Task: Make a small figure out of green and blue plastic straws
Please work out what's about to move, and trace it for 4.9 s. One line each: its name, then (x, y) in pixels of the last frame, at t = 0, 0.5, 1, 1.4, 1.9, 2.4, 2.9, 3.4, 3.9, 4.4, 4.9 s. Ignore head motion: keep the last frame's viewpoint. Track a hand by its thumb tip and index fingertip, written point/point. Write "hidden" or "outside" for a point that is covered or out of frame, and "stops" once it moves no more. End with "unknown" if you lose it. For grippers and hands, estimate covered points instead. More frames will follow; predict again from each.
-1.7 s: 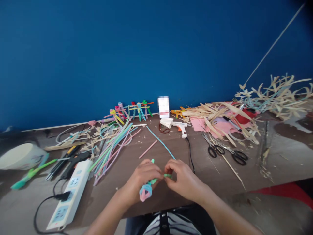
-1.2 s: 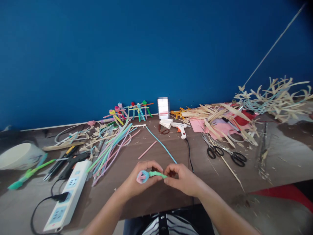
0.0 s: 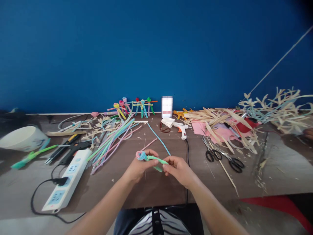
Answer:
green straw figure with pink and blue head: (151, 159) (157, 153) (152, 157) (152, 159) (151, 159) (147, 160) (140, 160) (136, 164) (136, 166) stops
white hot glue gun with orange trigger: (182, 129) (182, 129) (182, 129) (182, 129) (182, 129) (181, 127) (188, 144) (174, 155) (172, 159) stops
left hand: (159, 162)/(157, 157) (144, 161)/(148, 165) (158, 158)/(158, 156) (159, 159)/(160, 159) (159, 161)/(158, 161) (157, 165)/(154, 164) (148, 162)/(147, 158) (146, 166)/(144, 165) (144, 171)/(142, 168) (145, 172)/(142, 169) (145, 174)/(143, 171)
right hand: (163, 166)/(162, 167) (166, 154)/(165, 156) (160, 164)/(157, 160) (161, 164)/(160, 163) (178, 149)/(178, 148) (181, 131)/(183, 132) (187, 153)/(188, 148) (179, 166)/(178, 158) (178, 172)/(176, 162) (179, 173)/(177, 165) (179, 174)/(176, 165)

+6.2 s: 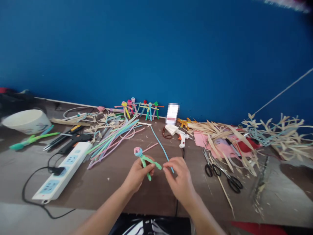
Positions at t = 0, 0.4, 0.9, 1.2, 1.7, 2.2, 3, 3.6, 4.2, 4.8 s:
green straw figure with pink and blue head: (145, 161) (154, 163) (157, 169) (156, 167) (156, 163) (159, 166) (155, 160) (157, 164) stops
left hand: (155, 164)/(153, 162) (162, 165)/(160, 168) (161, 173)/(161, 176) (161, 175)/(159, 178) (160, 161)/(160, 162) (162, 159)/(164, 165) (156, 153)/(157, 155) (160, 155)/(162, 157) (159, 154)/(160, 157) (157, 158)/(160, 161)
right hand: (168, 167)/(165, 167) (165, 170)/(164, 170) (165, 176)/(164, 178) (161, 178)/(162, 181) (161, 175)/(160, 175) (170, 157)/(167, 156) (168, 165)/(166, 170) (160, 179)/(159, 186) (153, 185)/(157, 186) (154, 186)/(154, 188)

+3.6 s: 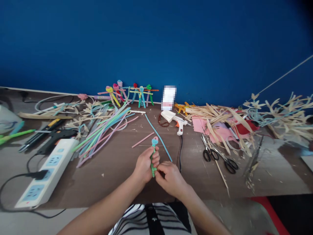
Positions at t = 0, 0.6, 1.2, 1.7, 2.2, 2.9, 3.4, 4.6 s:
green straw figure with pink and blue head: (154, 157) (153, 155) (152, 156) (153, 162) (160, 165) (159, 169) (158, 169) (156, 158)
left hand: (157, 147)/(158, 149) (155, 147)/(156, 150) (153, 151)/(157, 154) (155, 156)/(157, 161) (159, 168)/(159, 175) (158, 171)/(157, 182) (157, 172)/(156, 183) (160, 156)/(163, 153)
right hand: (157, 171)/(157, 178) (151, 177)/(155, 177) (152, 178)/(152, 180) (152, 187)/(154, 185) (166, 166)/(166, 152) (162, 171)/(158, 166) (161, 172)/(156, 167) (172, 157)/(174, 144)

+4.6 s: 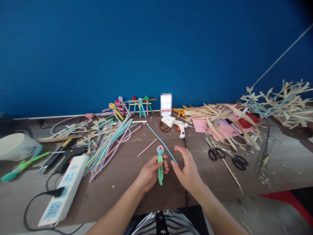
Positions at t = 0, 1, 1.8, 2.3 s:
green straw figure with pink and blue head: (160, 163) (159, 155) (156, 165) (156, 173)
left hand: (164, 161)/(166, 158) (163, 161)/(163, 159) (159, 158)/(161, 157) (161, 168)/(163, 165)
right hand: (175, 161)/(175, 148) (176, 152)/(174, 145) (160, 176)/(161, 180) (171, 162)/(169, 164)

